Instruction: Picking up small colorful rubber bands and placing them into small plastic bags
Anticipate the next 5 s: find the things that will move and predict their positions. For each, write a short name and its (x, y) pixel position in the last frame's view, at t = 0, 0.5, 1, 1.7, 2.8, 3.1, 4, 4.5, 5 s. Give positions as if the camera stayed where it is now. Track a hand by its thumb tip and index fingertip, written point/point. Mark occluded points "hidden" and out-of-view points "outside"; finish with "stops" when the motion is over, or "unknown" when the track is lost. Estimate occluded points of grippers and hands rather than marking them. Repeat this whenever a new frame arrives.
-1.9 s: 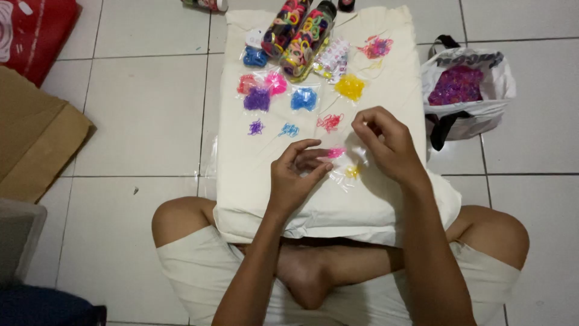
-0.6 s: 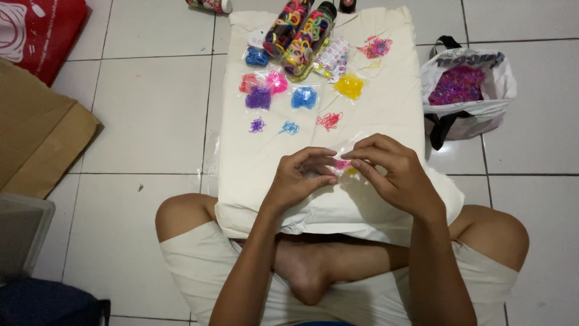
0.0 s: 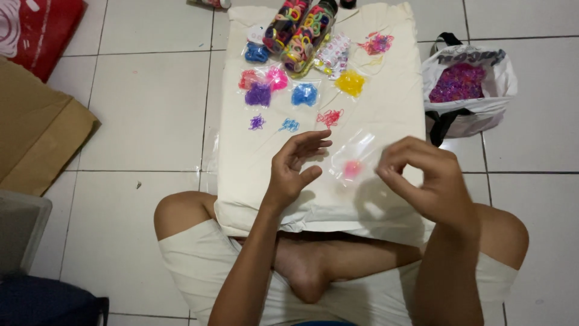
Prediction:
small clear bag of pink rubber bands: (354, 168) (362, 174) (362, 141) (350, 142) stops
left hand: (324, 170)/(320, 133) (322, 162)/(320, 137) (317, 159)/(319, 149) (185, 160)/(165, 156) (214, 144)/(205, 142) (228, 146)/(208, 137) (215, 138)/(218, 130) (223, 143)/(226, 134) (216, 154)/(210, 146)
right hand: (376, 170)/(383, 177) (388, 148)/(395, 157) (383, 115)/(386, 118) (349, 132)/(359, 114) (354, 128)/(359, 112) (354, 130)/(358, 114) stops

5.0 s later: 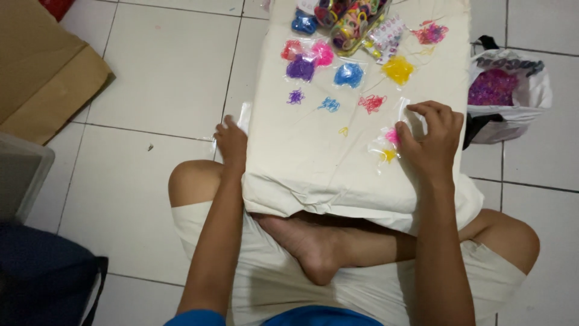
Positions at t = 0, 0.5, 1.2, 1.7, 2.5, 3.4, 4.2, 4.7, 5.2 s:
small clear plastic bag: hidden hidden hidden (231, 136) (205, 140) (223, 137) (339, 125) (382, 163) (387, 153)
left hand: (234, 128)/(229, 118) (225, 132)/(223, 145) (240, 151)/(233, 136) (249, 132)/(241, 128) (207, 147)/(198, 140) (212, 129)/(209, 126) (355, 154)/(334, 138) (386, 180)/(361, 139) (371, 161)/(356, 142)
right hand: (400, 126)/(409, 111) (401, 127)/(408, 109) (402, 126)/(409, 110) (403, 128)/(410, 112) (402, 129)/(410, 112) (401, 131)/(410, 115) (393, 157)/(401, 142) (389, 169)/(392, 162) (398, 157)/(416, 138)

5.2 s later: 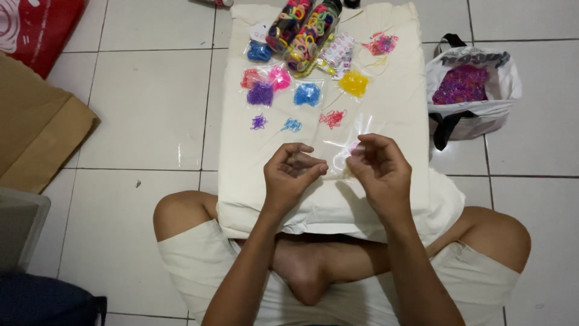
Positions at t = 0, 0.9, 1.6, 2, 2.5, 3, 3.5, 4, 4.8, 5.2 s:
small clear plastic bag: (337, 158) (331, 155) (331, 157) (330, 156) (333, 157) (333, 160) (328, 168) (332, 169) (334, 163) (333, 176)
left hand: (324, 168)/(308, 151) (325, 165)/(310, 143) (322, 163)/(305, 145) (324, 163)/(307, 148) (326, 164)/(309, 148) (327, 167)/(310, 145) (323, 177)/(331, 155) (302, 156)/(331, 155) (317, 158)/(315, 156) (312, 177)/(332, 157)
right hand: (346, 160)/(359, 139) (345, 157)/(353, 153) (338, 162)/(350, 158) (338, 164)/(349, 162) (343, 161)/(353, 162) (340, 162)/(363, 156) (340, 173)/(330, 161) (348, 172)/(327, 173) (371, 164)/(340, 154) (341, 184)/(322, 176)

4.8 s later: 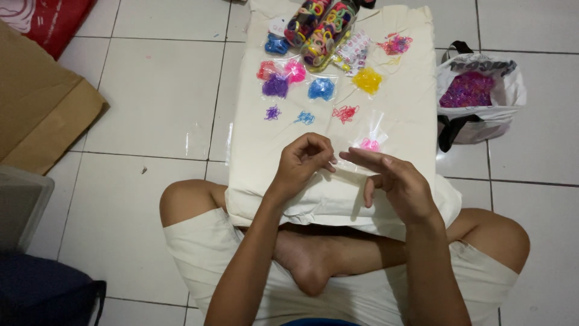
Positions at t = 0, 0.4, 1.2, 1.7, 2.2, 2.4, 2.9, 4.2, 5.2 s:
small clear plastic bag: (348, 159) (347, 172) (340, 167) (342, 171) (299, 137) (297, 136) (296, 135) (313, 138) (321, 139)
bunch of red rubber bands: (345, 113) (345, 113) (345, 113) (345, 113) (345, 113) (345, 113) (342, 112) (348, 114) (330, 137)
left hand: (332, 153)/(329, 152) (327, 171)/(346, 153) (329, 168)/(340, 161) (326, 159)/(341, 162) (282, 131)/(287, 118) (279, 136)/(283, 120) (276, 138)/(280, 121) (299, 141)/(304, 122) (312, 147)/(311, 123)
right hand: (387, 162)/(354, 150) (354, 180)/(335, 172) (357, 177)/(341, 168) (358, 178)/(341, 166) (350, 131)/(351, 112) (335, 123)/(337, 111) (332, 110)/(336, 108) (355, 112)/(355, 109) (345, 127)/(345, 115)

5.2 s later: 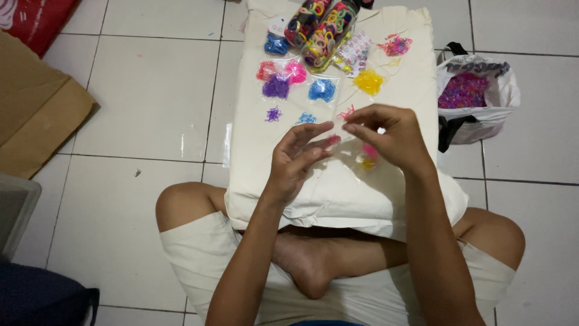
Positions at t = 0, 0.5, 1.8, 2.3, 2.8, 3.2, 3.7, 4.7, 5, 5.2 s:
small clear plastic bag: (327, 142) (320, 137) (324, 143) (306, 131) (305, 132) (311, 133) (313, 140) (320, 143) (324, 143) (346, 131)
bunch of red rubber bands: (334, 139) (325, 133) (328, 142) (311, 127) (309, 128) (316, 130) (317, 138) (320, 143) (323, 143) (343, 131)
left hand: (319, 150)/(317, 126) (301, 140)/(305, 120) (311, 146)/(315, 125) (264, 132)/(285, 113) (264, 134)/(284, 114) (271, 132)/(292, 116) (275, 130)/(303, 121) (314, 153)/(309, 122) (314, 152)/(312, 123) (305, 146)/(307, 118)
right hand: (351, 129)/(350, 117) (349, 125)/(353, 113) (340, 135)/(342, 125) (354, 116)/(357, 112) (344, 116)/(342, 110) (340, 121)/(341, 118) (331, 127)/(331, 125) (335, 132)/(326, 130) (336, 132)/(334, 134) (358, 120)/(354, 124)

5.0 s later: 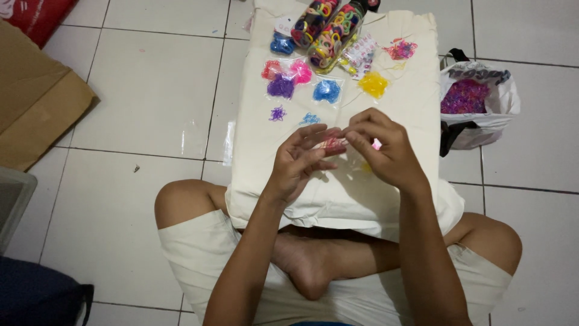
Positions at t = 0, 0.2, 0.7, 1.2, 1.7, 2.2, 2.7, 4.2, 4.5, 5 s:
small clear bag of yellow rubber bands: (366, 168) (366, 168) (366, 168) (366, 168) (366, 168) (366, 168) (366, 168) (341, 183) (336, 174) (351, 176)
small clear plastic bag: (333, 145) (356, 134) (379, 119) (370, 139) (372, 133) (373, 126) (375, 119) stops
bunch of red rubber bands: (332, 145) (353, 135) (374, 118) (363, 144) (366, 138) (368, 132) (371, 124) stops
left hand: (323, 154)/(321, 125) (314, 148)/(317, 120) (310, 151)/(316, 119) (304, 149)/(307, 121) (288, 157)/(291, 159) (305, 153)/(311, 153) (375, 167)/(364, 145) (351, 197)/(344, 174) (345, 185)/(337, 164) (355, 186)/(354, 163)
right hand: (347, 135)/(343, 136) (369, 124)/(364, 128) (406, 120)/(404, 124) (382, 124)/(393, 123) (336, 145)/(328, 135) (335, 146)/(339, 146) (406, 148)/(403, 143) (408, 148)/(402, 140) (404, 153)/(401, 147) (387, 167)/(384, 164)

